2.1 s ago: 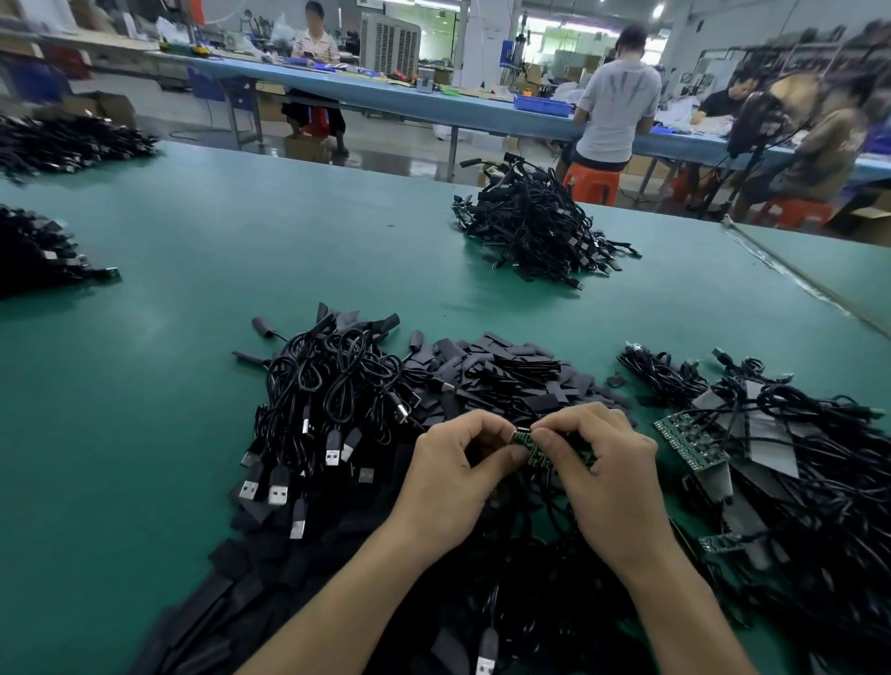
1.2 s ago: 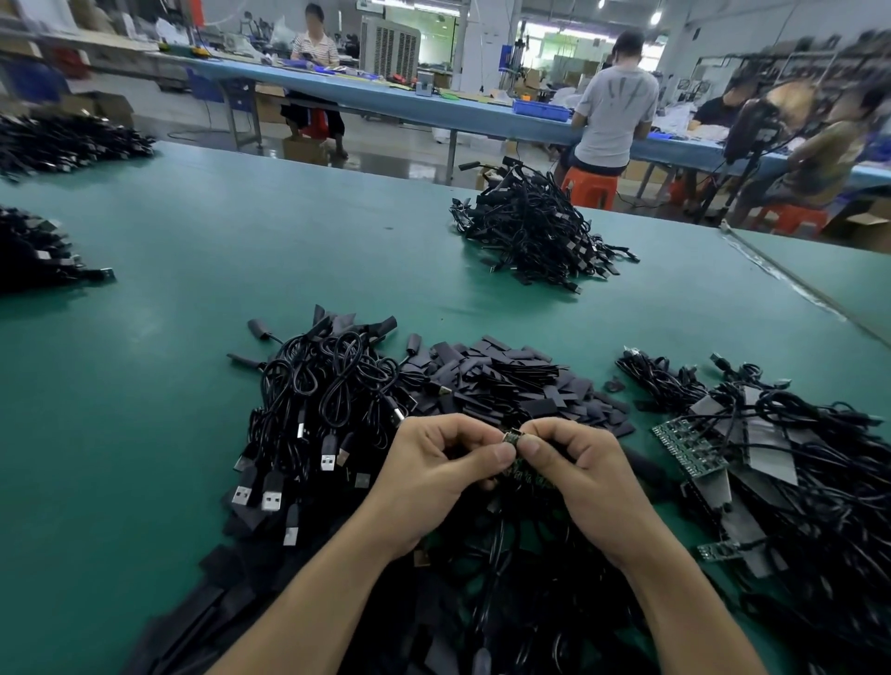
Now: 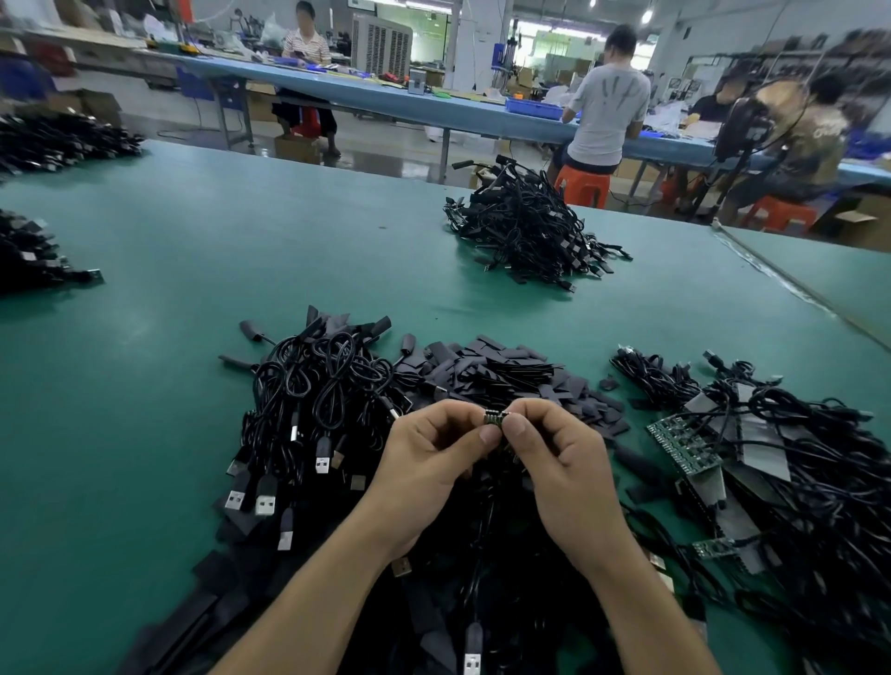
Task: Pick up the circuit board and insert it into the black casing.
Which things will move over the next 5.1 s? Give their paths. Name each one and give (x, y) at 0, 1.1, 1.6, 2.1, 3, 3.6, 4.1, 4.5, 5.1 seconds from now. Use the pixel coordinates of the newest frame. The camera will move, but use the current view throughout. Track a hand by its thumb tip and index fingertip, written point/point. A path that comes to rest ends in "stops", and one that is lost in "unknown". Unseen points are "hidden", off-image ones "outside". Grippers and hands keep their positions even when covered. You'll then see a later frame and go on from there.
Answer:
green circuit board panel with cables: (505, 422) (506, 439) (553, 453) (635, 496) stops
small circuit board with USB cable: (493, 416) (491, 419) (402, 341) (438, 409) (445, 417) (445, 416) (450, 436) (448, 422) (451, 433)
left hand: (501, 433)/(500, 429) (500, 435)/(500, 431) (400, 347)/(412, 348) (426, 416)/(441, 384) (434, 423)/(441, 420) (432, 432)/(459, 423) (454, 446)/(464, 427) (439, 429)/(442, 406) (427, 420)/(445, 417)
right hand: (499, 418)/(496, 426) (505, 410)/(487, 421) (585, 422)/(572, 398) (496, 448)/(474, 429) (484, 447)/(485, 436) (480, 449)/(473, 435) (463, 466)/(469, 432) (473, 457)/(483, 425) (478, 456)/(488, 434)

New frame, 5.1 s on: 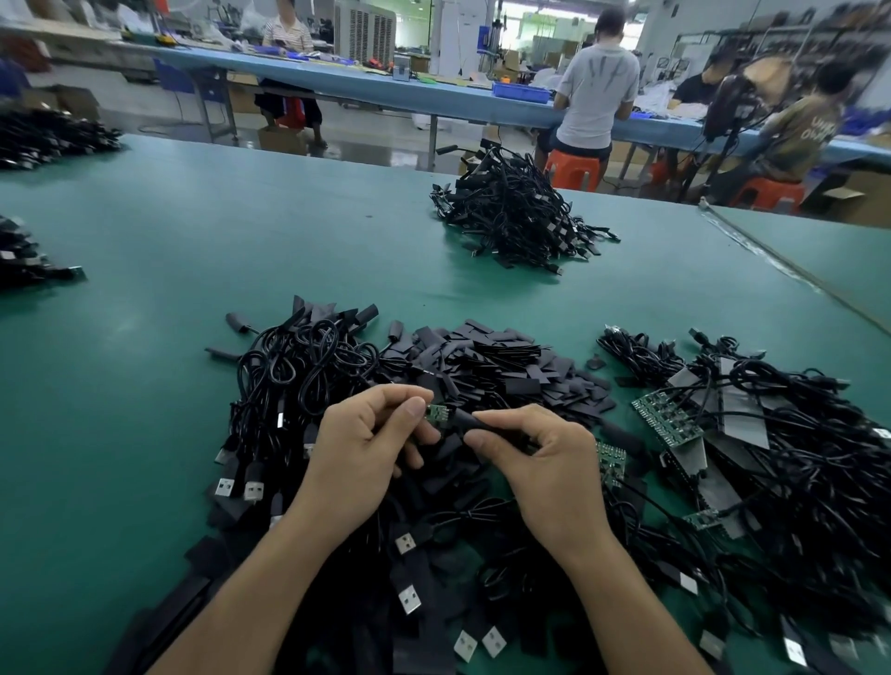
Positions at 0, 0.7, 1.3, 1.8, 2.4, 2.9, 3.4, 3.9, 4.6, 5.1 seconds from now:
small circuit board with USB cable: (437, 415) (437, 417) (438, 425) (436, 422) (448, 429) (448, 426) (451, 433) (455, 437) stops
black sleeve casing: (471, 423) (470, 425) (468, 430) (467, 431) (466, 434) (465, 429) (466, 436) (467, 439) stops
left hand: (413, 403)/(430, 399) (414, 402)/(434, 408) (415, 407)/(437, 416) (413, 403)/(440, 408) (438, 422)/(464, 409) (433, 428)/(448, 412) (433, 432)/(451, 419) (441, 443)/(454, 424) stops
right hand: (463, 436)/(472, 413) (465, 439)/(469, 412) (464, 444)/(464, 414) (462, 444)/(462, 412) (458, 448)/(458, 418) (461, 444)/(468, 416) (457, 444)/(463, 419) (455, 447)/(461, 421) (454, 450)/(458, 425) (452, 448)/(453, 424)

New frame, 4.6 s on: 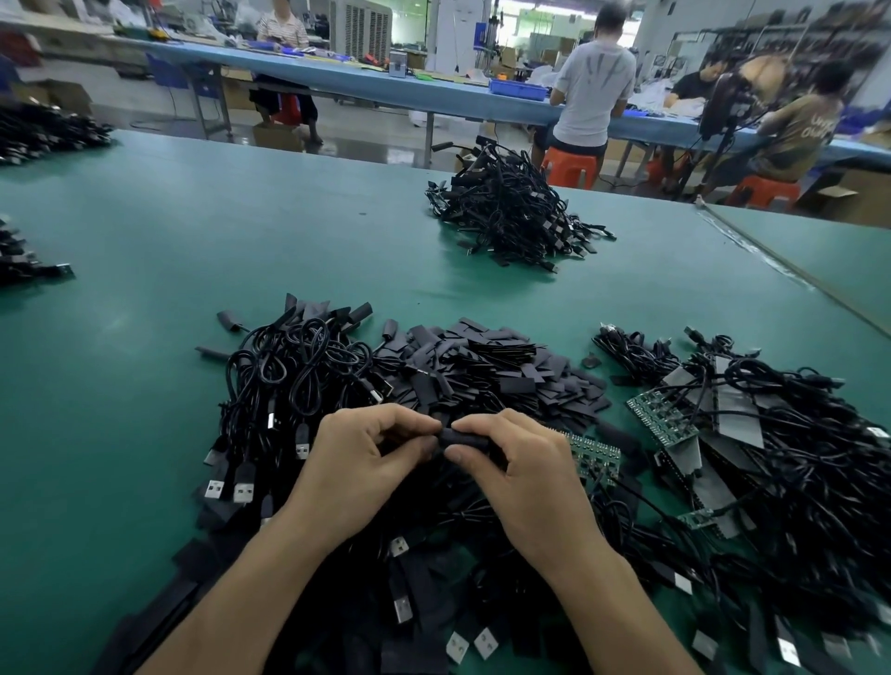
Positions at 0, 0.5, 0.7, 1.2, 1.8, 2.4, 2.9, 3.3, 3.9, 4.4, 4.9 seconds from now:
green circuit board panel with cables: (593, 459) (593, 459) (593, 459) (593, 459) (593, 459) (545, 409) (519, 408) (509, 411) (493, 415) (549, 373) (591, 396)
small circuit board with USB cable: (451, 437) (453, 440) (456, 429) (448, 424) (455, 370) hidden hidden hidden hidden hidden hidden
black sleeve casing: (462, 440) (463, 443) (462, 429) (451, 422) (459, 368) hidden hidden hidden hidden hidden hidden
small circuit board with USB cable: hidden hidden hidden hidden hidden hidden (487, 401) (486, 404) (477, 397) (455, 383) (411, 349)
left hand: (431, 444)/(443, 427) (431, 441)/(446, 425) (430, 437)/(439, 422) (430, 441)/(437, 419) (425, 396)/(424, 399) (375, 324)/(366, 313) (483, 407)/(482, 402) (488, 411)/(489, 417) (477, 396)/(482, 405) (449, 374)/(461, 380) (393, 343)/(400, 344)
right hand: (448, 450)/(452, 425) (446, 448)/(447, 424) (452, 441)/(467, 399) (448, 444)/(464, 396) (531, 390)/(525, 374) (536, 405)/(544, 397) (506, 407)/(504, 399) (490, 412)/(495, 410) (478, 404)/(480, 411) (552, 359)/(558, 359) (440, 421)/(459, 374)

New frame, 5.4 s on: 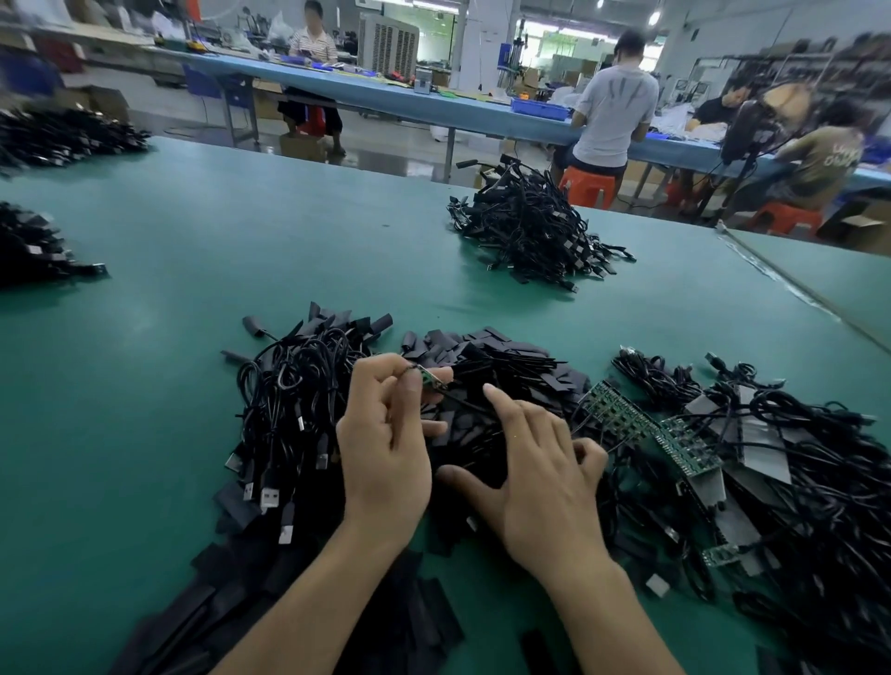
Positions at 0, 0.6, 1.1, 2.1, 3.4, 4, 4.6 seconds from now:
small circuit board with USB cable: (429, 377) (442, 383) (449, 381) (469, 427) (475, 435) (476, 447) (476, 443)
black sleeve casing: hidden hidden hidden (490, 425) (503, 441) (503, 448) (497, 452)
left hand: (407, 362)/(426, 369) (436, 386)/(444, 347) (434, 398)/(445, 384) (462, 433)/(480, 422) (453, 431)/(482, 424) (454, 435)/(484, 436) (469, 443)/(485, 432)
right hand: (446, 460)/(492, 381) (499, 446)/(470, 399) (505, 418)/(492, 428) (500, 440)/(499, 415) (489, 458)/(497, 436) (484, 465)/(490, 438) (477, 466)/(480, 438)

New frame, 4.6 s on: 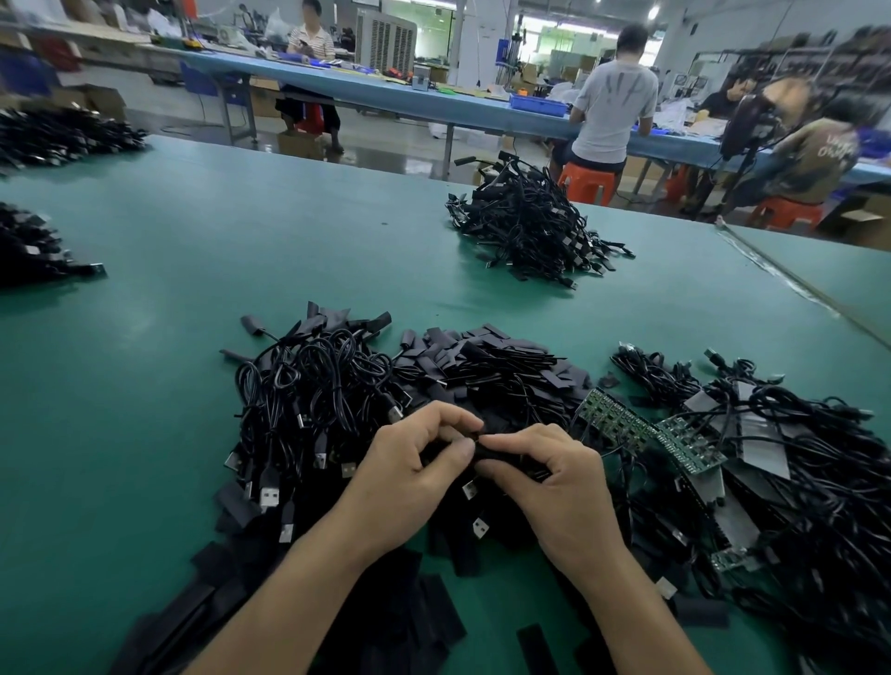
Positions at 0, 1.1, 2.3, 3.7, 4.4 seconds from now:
small circuit board with USB cable: (473, 441) (474, 430) (480, 436) (489, 426) (522, 402)
black sleeve casing: (494, 450) (497, 437) (498, 439) (495, 425) (526, 402)
right hand: (474, 464)/(477, 436) (490, 452)/(497, 422) (494, 450)/(500, 426) (497, 442)/(518, 408) (543, 407)/(554, 391)

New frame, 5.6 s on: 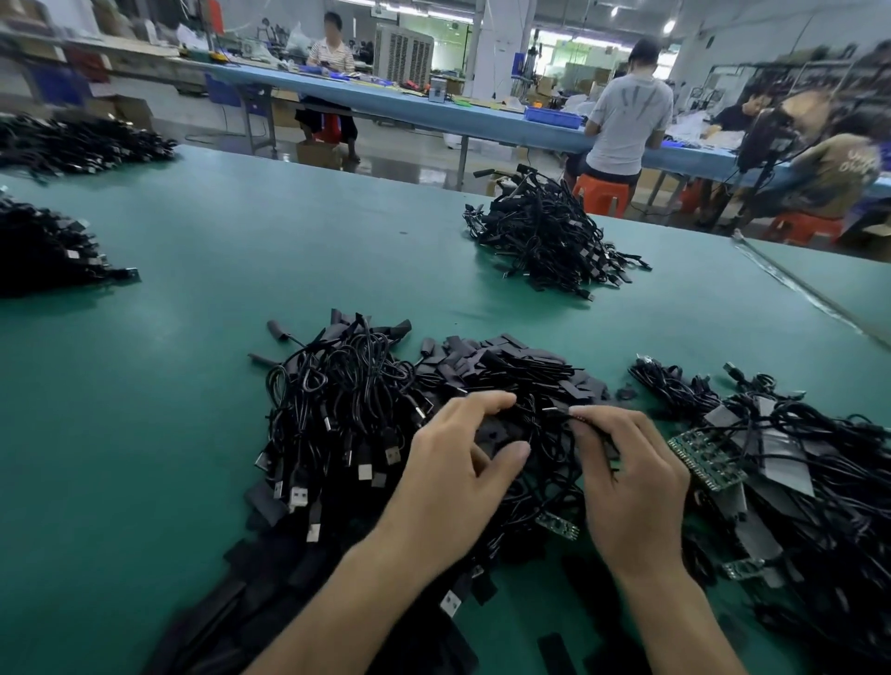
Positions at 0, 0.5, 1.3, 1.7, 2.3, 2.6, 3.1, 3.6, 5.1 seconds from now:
green circuit board panel with cables: (574, 416) (533, 435) (554, 416) (533, 443) (525, 446) (523, 446) (521, 446) (516, 449) (516, 440)
left hand: (526, 444)/(523, 394) (508, 438)/(520, 434) (514, 441)/(505, 390) (511, 451)/(514, 445) (512, 445)/(515, 453) (513, 447)/(513, 459) (511, 445)/(517, 446) (509, 445)/(516, 449) (523, 459)/(505, 452)
right hand: (576, 421)/(569, 410) (524, 439)/(520, 431) (552, 417)/(554, 410) (516, 448)/(513, 445) (519, 447)/(512, 450) (523, 448)/(511, 453) (521, 445)/(507, 447) (521, 447)/(506, 450) (521, 433)/(522, 440)

